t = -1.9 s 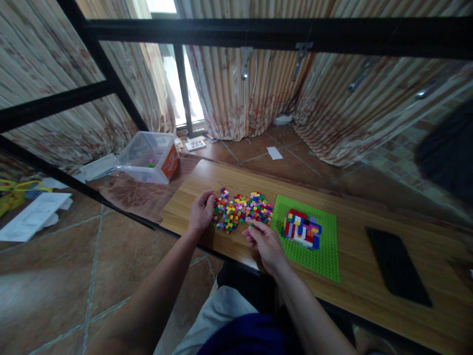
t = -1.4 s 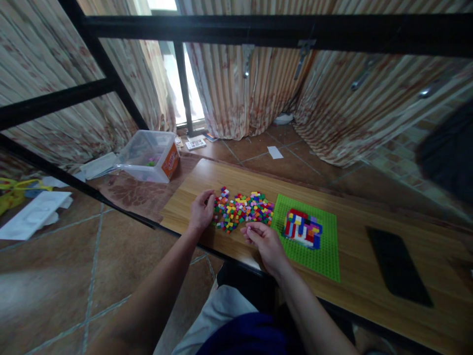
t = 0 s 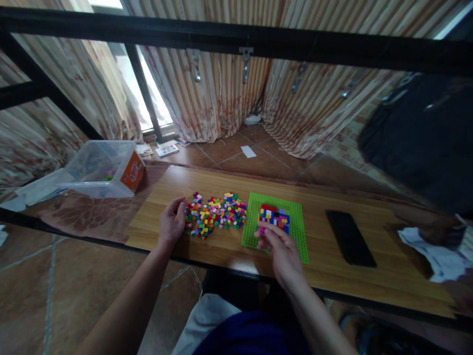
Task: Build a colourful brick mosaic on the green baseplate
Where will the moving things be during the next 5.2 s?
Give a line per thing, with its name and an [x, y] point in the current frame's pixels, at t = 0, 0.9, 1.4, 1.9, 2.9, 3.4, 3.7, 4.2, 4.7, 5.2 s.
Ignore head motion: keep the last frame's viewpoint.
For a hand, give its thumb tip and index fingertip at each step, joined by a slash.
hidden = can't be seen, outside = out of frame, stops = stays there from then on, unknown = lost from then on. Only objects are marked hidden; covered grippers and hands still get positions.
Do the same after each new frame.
small pink brick: [262, 231] [280, 221] stops
small dark brick: hidden hidden hidden hidden hidden hidden hidden [217, 223] [253, 236] [289, 227]
right hand: [266, 228]/[259, 224] [283, 222]/[282, 221] [281, 221]/[281, 220] unknown

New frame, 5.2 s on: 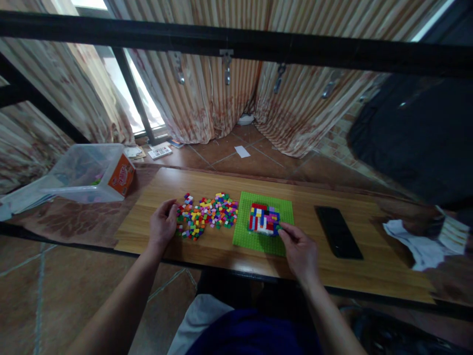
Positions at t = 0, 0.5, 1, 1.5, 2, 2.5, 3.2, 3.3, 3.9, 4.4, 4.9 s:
small yellow brick: hidden hidden hidden hidden hidden hidden hidden hidden hidden [211, 221] [218, 231]
right hand: [280, 230]/[278, 225] [272, 224]/[269, 221] [273, 222]/[274, 217] [270, 216]/[280, 209] [269, 217]/[279, 209] [266, 223]/[266, 215] [202, 223]/[197, 218] [198, 220]/[191, 214] [196, 219]/[195, 220] [211, 221]/[209, 214] [217, 229]/[215, 229]

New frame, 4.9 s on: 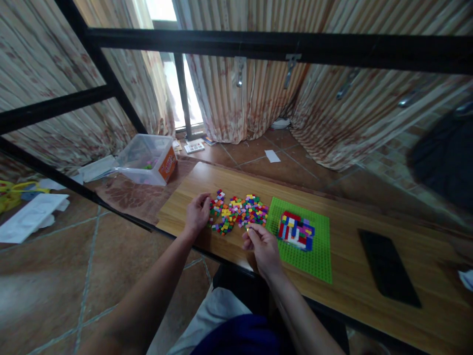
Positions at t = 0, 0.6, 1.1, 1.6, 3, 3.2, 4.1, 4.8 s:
small yellow brick: [248, 230] [246, 227] [255, 231] [318, 241] [310, 232] [310, 231] hidden hidden
right hand: [249, 228]/[245, 227] [246, 228]/[244, 221] [257, 225]/[254, 228] [321, 241]/[319, 238] [312, 234]/[314, 232] [311, 232]/[313, 233] [287, 214]/[292, 206] [272, 216]/[275, 204]

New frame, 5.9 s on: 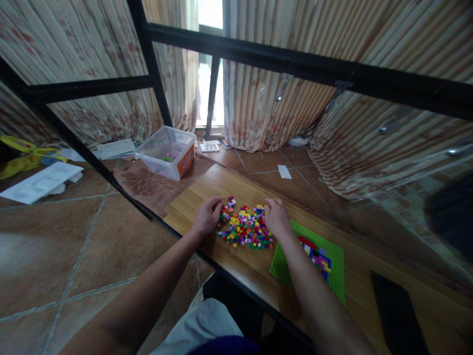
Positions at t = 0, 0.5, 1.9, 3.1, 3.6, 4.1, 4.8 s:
small yellow brick: hidden [259, 208] [264, 236] [264, 236] [266, 234] [267, 235] [265, 226]
right hand: [266, 206]/[262, 201] [260, 208]/[260, 209] [265, 236]/[262, 238] [261, 237]/[261, 230] [265, 236]/[263, 230] [265, 237]/[263, 235] [264, 226]/[262, 223]

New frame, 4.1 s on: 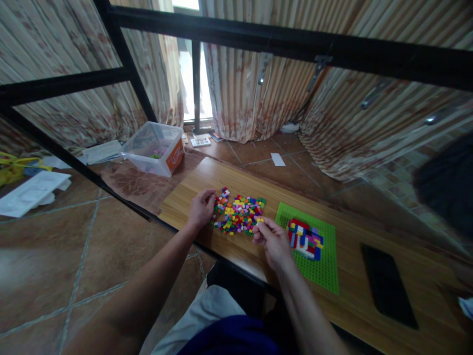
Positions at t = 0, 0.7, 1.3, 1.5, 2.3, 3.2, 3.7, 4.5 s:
small yellow brick: [260, 220] [258, 212] [304, 244] [330, 256] [319, 245] stops
right hand: [258, 222]/[257, 221] [257, 212]/[256, 210] [303, 247]/[299, 241] [326, 255]/[325, 250] [322, 248]/[318, 242] [319, 245]/[322, 246] [318, 244]/[319, 245] [278, 237]/[273, 233]

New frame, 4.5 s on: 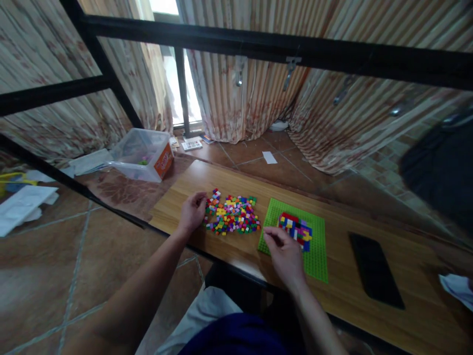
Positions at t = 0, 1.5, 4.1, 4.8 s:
right hand: [268, 234]/[264, 231] [248, 225]/[249, 223] [308, 219]/[308, 216] [283, 202]/[284, 201]

